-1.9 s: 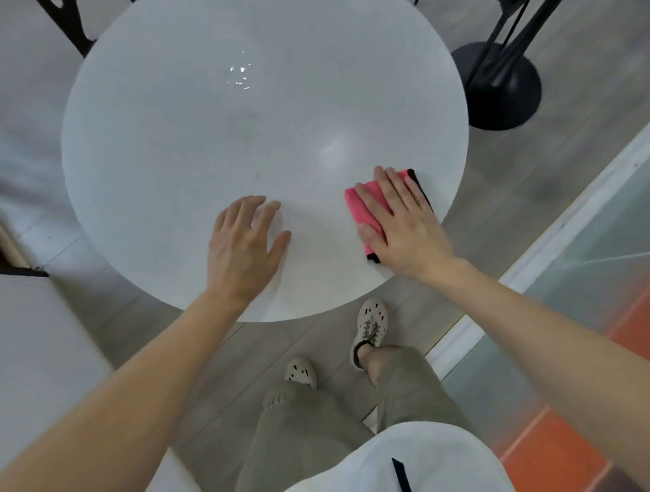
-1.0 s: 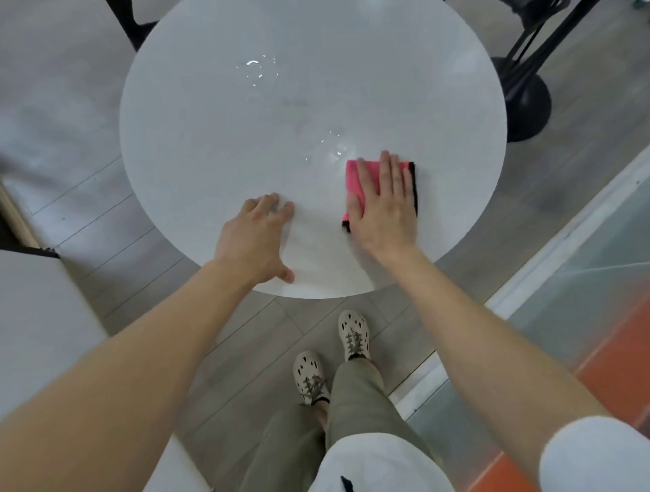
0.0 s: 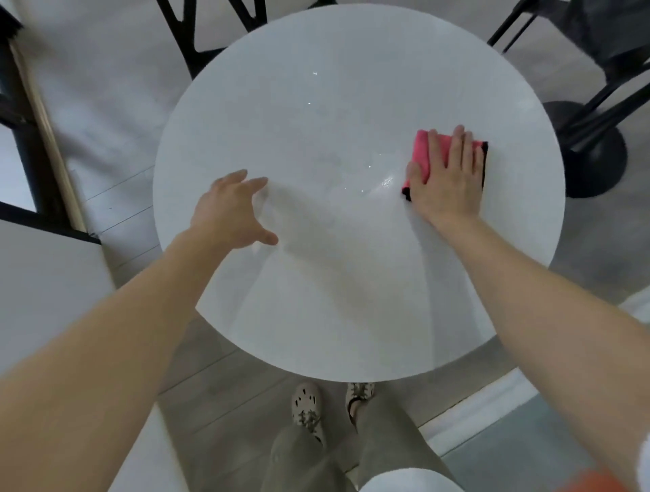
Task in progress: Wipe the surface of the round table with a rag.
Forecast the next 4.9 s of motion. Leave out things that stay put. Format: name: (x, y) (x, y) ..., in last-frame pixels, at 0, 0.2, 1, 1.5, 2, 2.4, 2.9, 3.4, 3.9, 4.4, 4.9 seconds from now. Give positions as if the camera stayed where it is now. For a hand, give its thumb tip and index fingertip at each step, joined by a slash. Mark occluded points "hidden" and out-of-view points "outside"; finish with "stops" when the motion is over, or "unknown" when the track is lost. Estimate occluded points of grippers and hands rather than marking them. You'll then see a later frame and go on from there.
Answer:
pink rag with black trim: (446, 167) (348, 256) (374, 154) (316, 185) (294, 145) (287, 123) (261, 95) (231, 96) (220, 76) (407, 134) (416, 250)
left hand: (283, 242)/(265, 174) (282, 248)/(266, 178) (257, 195)/(259, 160) (239, 176)/(234, 88) (241, 176)/(236, 88) (241, 176)/(236, 89) (236, 171)/(235, 96) (208, 140)/(193, 75) (205, 144)/(196, 90) (204, 135)/(215, 99) (288, 182)/(283, 181)
right hand: (411, 162)/(433, 132) (317, 264)/(313, 225) (348, 159)/(355, 122) (298, 192)/(304, 155) (274, 154)/(279, 121) (264, 124)/(274, 93) (241, 99)/(243, 71) (217, 108)/(208, 78) (202, 84)/(197, 58) (387, 120)/(422, 111) (402, 234)/(433, 213)

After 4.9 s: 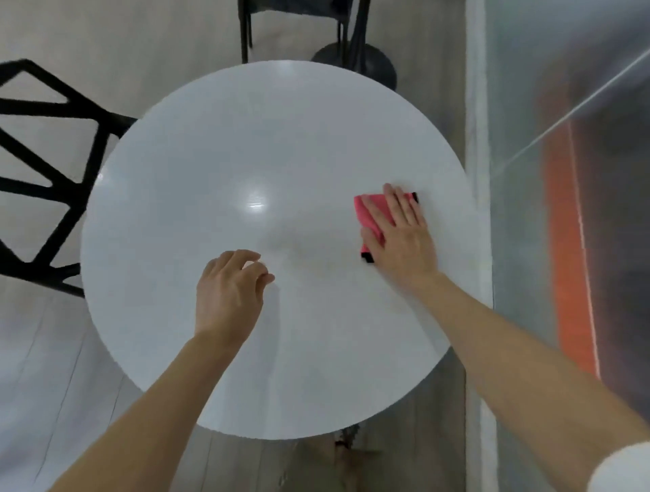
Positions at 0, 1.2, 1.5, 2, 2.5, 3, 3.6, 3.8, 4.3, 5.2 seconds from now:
pink rag with black trim: (388, 224) (449, 280) (377, 329) (363, 354) (357, 364) (305, 378) (240, 372) (290, 398) (304, 376) (248, 381)
left hand: (262, 274)/(258, 277) (320, 333)/(336, 241) (319, 335)/(335, 241) (316, 333)/(335, 241) (263, 317)/(298, 277) (203, 320)/(243, 278) (119, 349)/(224, 293) (114, 350)/(223, 295) (113, 353)/(225, 298) (112, 357)/(223, 298)
right hand: (369, 224)/(371, 192) (431, 269)/(452, 244) (354, 323)/(369, 290) (345, 341)/(371, 314) (367, 363)/(385, 358) (274, 403)/(290, 398) (216, 343)/(261, 331) (280, 364)/(314, 342) (295, 344)/(340, 336) (237, 351)/(275, 332)

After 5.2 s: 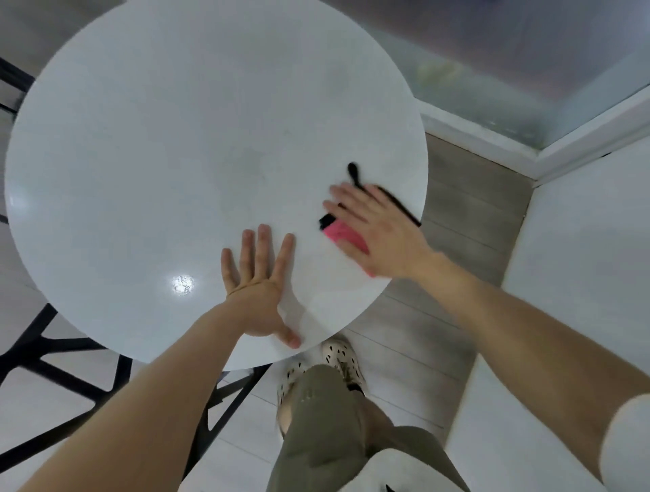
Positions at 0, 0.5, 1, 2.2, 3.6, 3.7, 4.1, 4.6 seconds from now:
pink rag with black trim: (366, 228) (338, 267) (206, 324) (212, 312) (157, 272) (173, 297) (183, 258) (155, 331)
left hand: (306, 350)/(284, 234) (306, 342)/(278, 243) (116, 338)/(127, 307) (132, 310)/(137, 296) (106, 324)/(104, 329) (81, 338)/(80, 346) (63, 386)/(66, 396) (89, 371)/(99, 351)
right hand: (337, 234)/(331, 194) (305, 262)/(311, 223) (165, 333)/(165, 289) (175, 329)/(163, 289) (116, 281)/(109, 246) (137, 311)/(124, 275) (140, 256)/(157, 217) (116, 348)/(109, 306)

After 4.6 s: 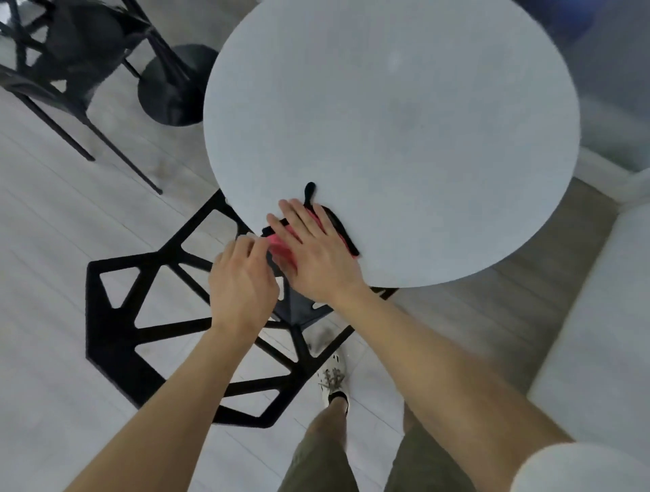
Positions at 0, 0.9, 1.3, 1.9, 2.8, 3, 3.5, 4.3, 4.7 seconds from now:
pink rag with black trim: (309, 243) (470, 263) (477, 260) (469, 257) (540, 194) (506, 237) (534, 205) (558, 148) (562, 131)
left hand: (253, 265)/(263, 251) (402, 246)/(416, 221) (384, 314)/(438, 226) (367, 314)/(434, 228) (411, 300)/(438, 230) (438, 241)/(436, 221) (526, 122)/(521, 107) (511, 133)/(511, 106) (511, 134)/(511, 108)
right hand: (278, 250)/(276, 214) (486, 271)/(493, 274) (448, 249)/(444, 257) (462, 256)/(506, 262) (536, 198)/(580, 184) (487, 242)/(531, 220) (519, 214)/(565, 190) (548, 151)/(578, 122) (554, 136)/(576, 105)

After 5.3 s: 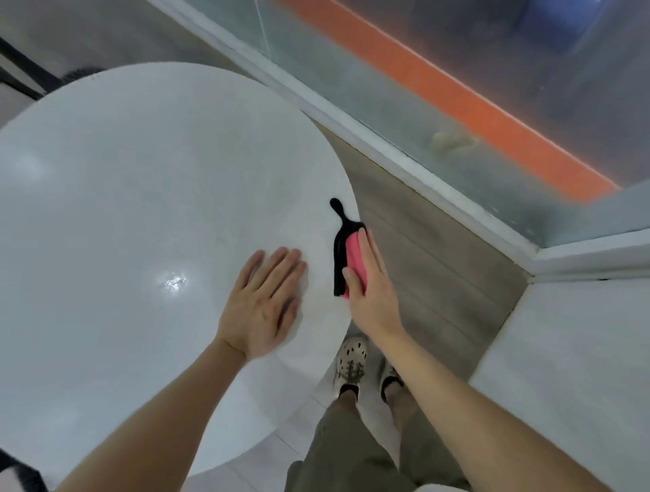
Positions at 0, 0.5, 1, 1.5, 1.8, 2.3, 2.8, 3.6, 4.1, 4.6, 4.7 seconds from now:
pink rag with black trim: (352, 259) (318, 155) (260, 105) (213, 90) (259, 95) (211, 82) (122, 83) (57, 112) (26, 130) outside outside
left hand: (294, 293)/(297, 257) (243, 152)/(232, 137) (232, 129)/(212, 112) (234, 130)/(209, 117) (234, 135)/(208, 119) (219, 125)/(203, 119) (69, 139)/(50, 149) (50, 158)/(28, 176) (46, 155)/(22, 174) (49, 156)/(27, 175) (51, 157)/(28, 175)
right hand: (346, 265)/(358, 227) (317, 163)/(316, 124) (270, 109)/(249, 76) (223, 94)/(195, 66) (266, 102)/(236, 71) (220, 91)/(182, 65) (132, 87)/(86, 73) (66, 107)/(22, 114) (32, 123)/outside (5, 146)/outside outside

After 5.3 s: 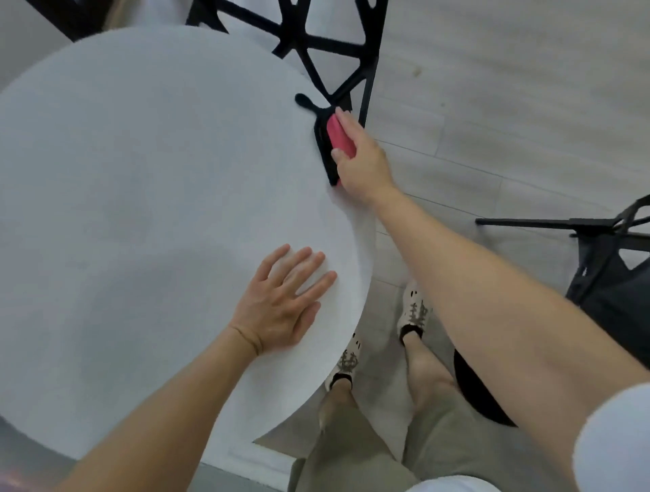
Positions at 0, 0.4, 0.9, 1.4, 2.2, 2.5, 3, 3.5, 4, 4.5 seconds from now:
pink rag with black trim: (336, 142) (349, 166) (336, 132) (307, 93) (191, 43) (237, 46) (178, 38) (50, 81) (160, 38) (305, 41)
left hand: (313, 295)/(327, 267) (272, 145)/(266, 133) (259, 107)/(236, 82) (259, 110)/(227, 88) (261, 113)/(228, 87) (243, 100)/(220, 92) (177, 84)/(155, 86) (175, 84)/(153, 90) (173, 81)/(154, 86) (289, 113)/(276, 126)
right hand: (337, 153)/(338, 106) (344, 178)/(345, 127) (336, 143)/(324, 96) (312, 107)/(289, 62) (200, 48)/(161, 16) (249, 58)/(209, 27) (194, 44)/(147, 23) (69, 71)/(18, 79) (176, 42)/(121, 25) (297, 26)/(294, 59)

